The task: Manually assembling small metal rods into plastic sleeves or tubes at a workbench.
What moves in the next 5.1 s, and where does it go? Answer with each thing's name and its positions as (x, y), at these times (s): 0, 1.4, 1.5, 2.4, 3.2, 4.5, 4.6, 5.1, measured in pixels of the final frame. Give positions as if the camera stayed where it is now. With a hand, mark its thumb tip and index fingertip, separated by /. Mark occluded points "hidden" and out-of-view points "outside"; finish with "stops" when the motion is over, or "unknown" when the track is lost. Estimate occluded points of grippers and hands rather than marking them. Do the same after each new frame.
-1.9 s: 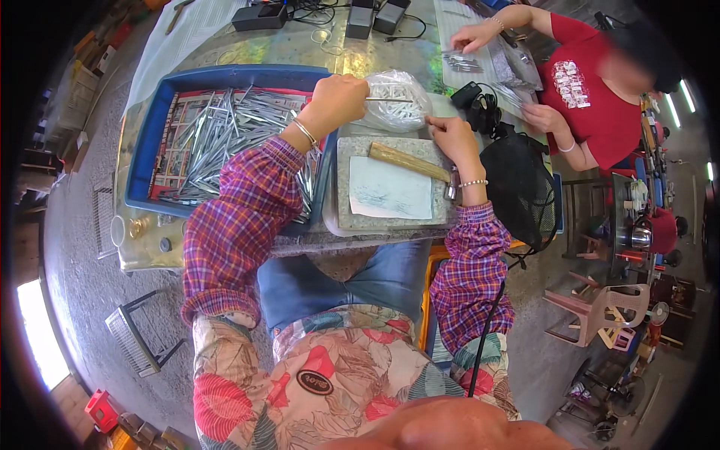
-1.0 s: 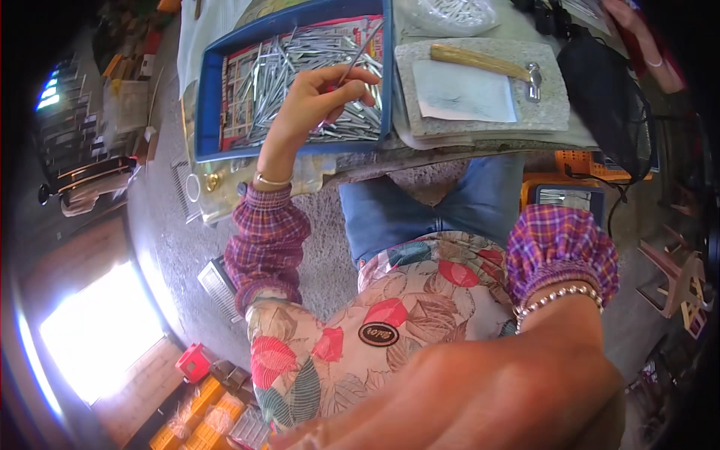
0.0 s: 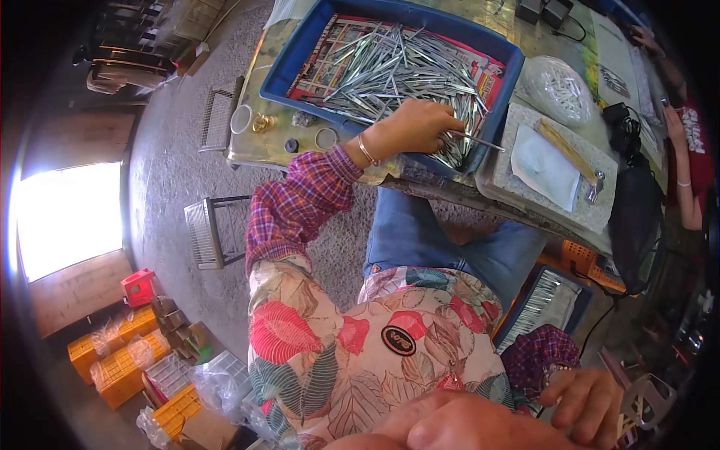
red-handled screwdriver: (464, 135) (553, 102) (563, 70) (567, 69) (526, 193) (514, 218) (517, 228) (514, 235)
metal tweezers: hidden (533, 233) (539, 233) (539, 239) (515, 238) (532, 246) (532, 247) (534, 240)
left hand: (441, 142)/(459, 135) (560, 117)/(564, 109) (558, 87)/(560, 76) (561, 69)/(569, 69) (527, 216)/(536, 209) (506, 231)/(518, 226) (512, 230)/(528, 225) (510, 237)/(528, 234)
right hand: (593, 449)/(596, 431) (533, 239)/(521, 238) (539, 244)/(528, 241) (536, 249)/(528, 248) (520, 244)/(513, 233) (532, 248)/(535, 235) (530, 249)/(532, 234) (528, 247)/(530, 230)

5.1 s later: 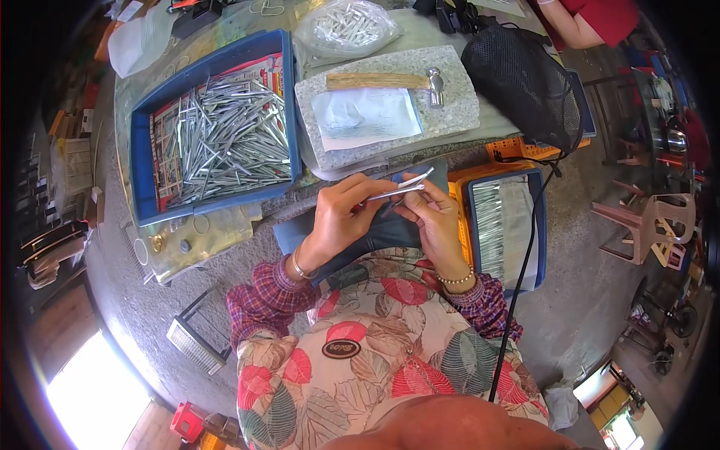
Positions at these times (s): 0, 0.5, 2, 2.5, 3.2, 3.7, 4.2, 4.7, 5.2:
red-handled screwdriver: (380, 196) (395, 206) (298, 110) (322, 97) (339, 155) (302, 134) (290, 119) stops
metal tweezers: (409, 183) (413, 186) (375, 131) (386, 131) (397, 136) (405, 140) (502, 226) (485, 221) hidden
left hand: (381, 199)/(392, 186) (384, 204)/(396, 192) (333, 97)/(336, 134) (347, 87)/(351, 130) (409, 133)/(402, 156) (335, 121)/(332, 151) (325, 104)/(322, 136) (322, 106)/(318, 138) (329, 104)/(329, 136)
right hand: (409, 194)/(404, 175) (409, 196)/(405, 180) (381, 137)/(370, 128) (398, 137)/(397, 127) (402, 140)/(408, 132) (417, 140)/(425, 139) (508, 228)/(504, 225) (490, 219)/(490, 217) (496, 215)/(494, 212)

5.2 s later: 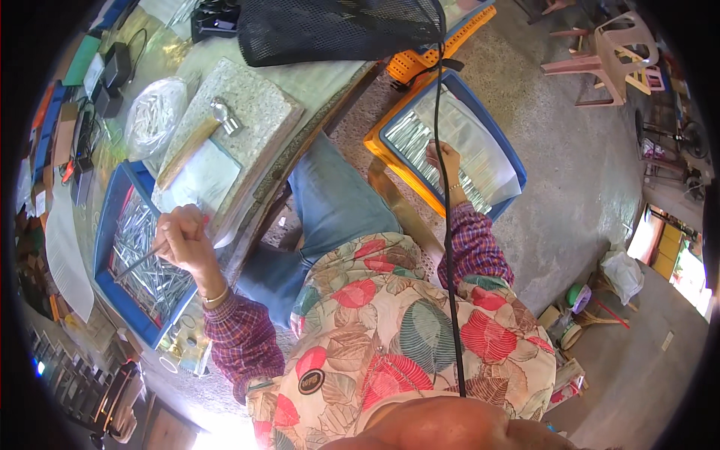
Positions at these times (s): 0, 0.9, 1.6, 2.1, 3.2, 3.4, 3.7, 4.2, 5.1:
red-handled screwdriver: (152, 254) (174, 255) (162, 247) (191, 274) (165, 152) (147, 161) (142, 132) (134, 129) (216, 234)
metal tweezers: hidden hidden hidden (220, 265) (254, 260) (255, 257) (256, 261) (259, 257) (267, 231)
left hand: (163, 218)/(186, 234) (192, 265)/(181, 249) (171, 253)/(166, 250) (211, 272)/(205, 262) (163, 171)/(176, 157) (153, 167)/(159, 156) (146, 143)/(141, 134) (136, 137)/(135, 136) (227, 235)/(231, 232)
right hand: (432, 144)/(429, 142) (317, 226)/(314, 223) (309, 243)/(303, 241) (243, 264)/(222, 251) (266, 270)/(259, 266) (266, 269)/(260, 264) (264, 275)/(258, 270) (270, 263)/(263, 261) (276, 231)/(268, 230)

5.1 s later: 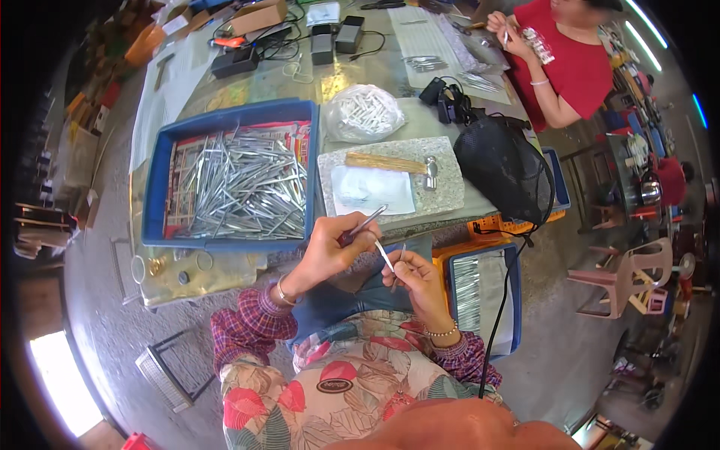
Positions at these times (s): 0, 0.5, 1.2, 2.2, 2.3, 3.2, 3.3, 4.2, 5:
red-handled screwdriver: (359, 228) (368, 234) (396, 265) (398, 274) (398, 274) (293, 173) (289, 172) (335, 172) (322, 181)
metal tweezers: (388, 260) (389, 264) (414, 254) (417, 257) (417, 257) (395, 221) (387, 214) (382, 207) (397, 215)
left hand: (369, 237)/(372, 238) (369, 259)/(372, 254) (382, 264)/(395, 251) (380, 269)/(402, 257) (381, 270)/(402, 257) (327, 185)/(337, 213) (319, 178)/(329, 210) (358, 164)/(354, 199) (412, 198)/(400, 218)
right hand: (398, 264)/(387, 260) (403, 264)/(398, 255) (415, 259)/(410, 246) (413, 260)/(412, 249) (414, 260)/(413, 248) (403, 235)/(399, 221) (399, 226)/(395, 213) (398, 211)/(398, 204) (396, 217)/(402, 211)

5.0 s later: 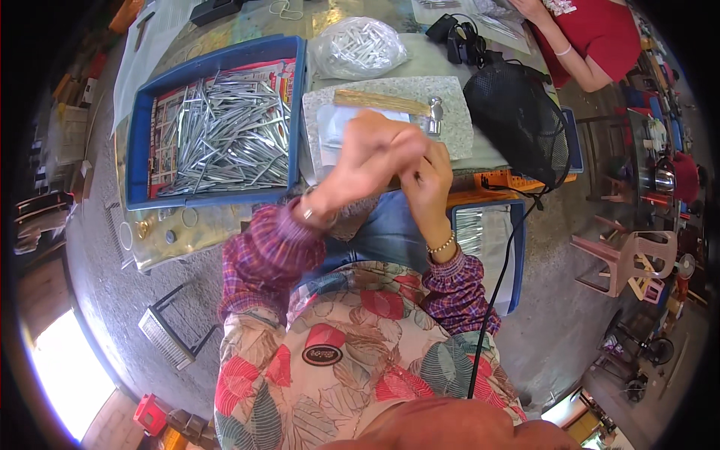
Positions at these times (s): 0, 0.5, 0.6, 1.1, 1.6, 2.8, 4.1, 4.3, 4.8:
red-handled screwdriver: (306, 122) (294, 130) (291, 127) (305, 127) (304, 126) (322, 133) hidden hidden hidden
metal tweezers: (396, 161) (408, 169) (431, 187) (479, 259) hidden hidden hidden hidden hidden
left hand: (412, 144)/(397, 166) (328, 119)/(323, 152) (324, 117)/(318, 149) (337, 119)/(328, 150) (339, 122)/(330, 149) (352, 125)/(349, 151) unknown
right hand: (396, 163)/(402, 156) (437, 174)/(442, 170) (467, 200)/(466, 193) (487, 255)/(484, 255) (475, 248)/(478, 243) (469, 244)/(467, 236) (370, 103)/(353, 90) (382, 78)/(366, 63) (393, 45)/(384, 39)

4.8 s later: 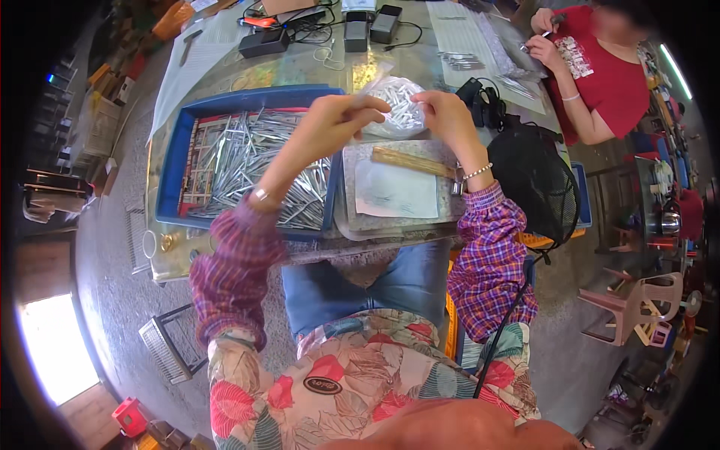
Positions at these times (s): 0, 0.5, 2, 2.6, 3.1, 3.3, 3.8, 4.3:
red-handled screwdriver: hidden (382, 133) (314, 194) (371, 206) (386, 88) (390, 99) (387, 95) (388, 90)
metal tweezers: hidden hidden hidden (372, 245) (405, 250) (408, 253) (408, 248) (412, 253)
left hand: (375, 115)/(388, 112) (366, 136)/(371, 134) (311, 203)/(311, 195) (371, 239)/(373, 232) (387, 102)/(391, 93) (378, 101)/(383, 97) (377, 96)/(386, 92) (370, 91)/(381, 89)
right hand: (426, 107)/(418, 100) (438, 128)/(437, 125) (378, 272)/(366, 275) (380, 254)/(370, 242) (410, 256)/(394, 255) (410, 259)/(394, 256) (411, 252)/(398, 247) (413, 256)/(400, 253)

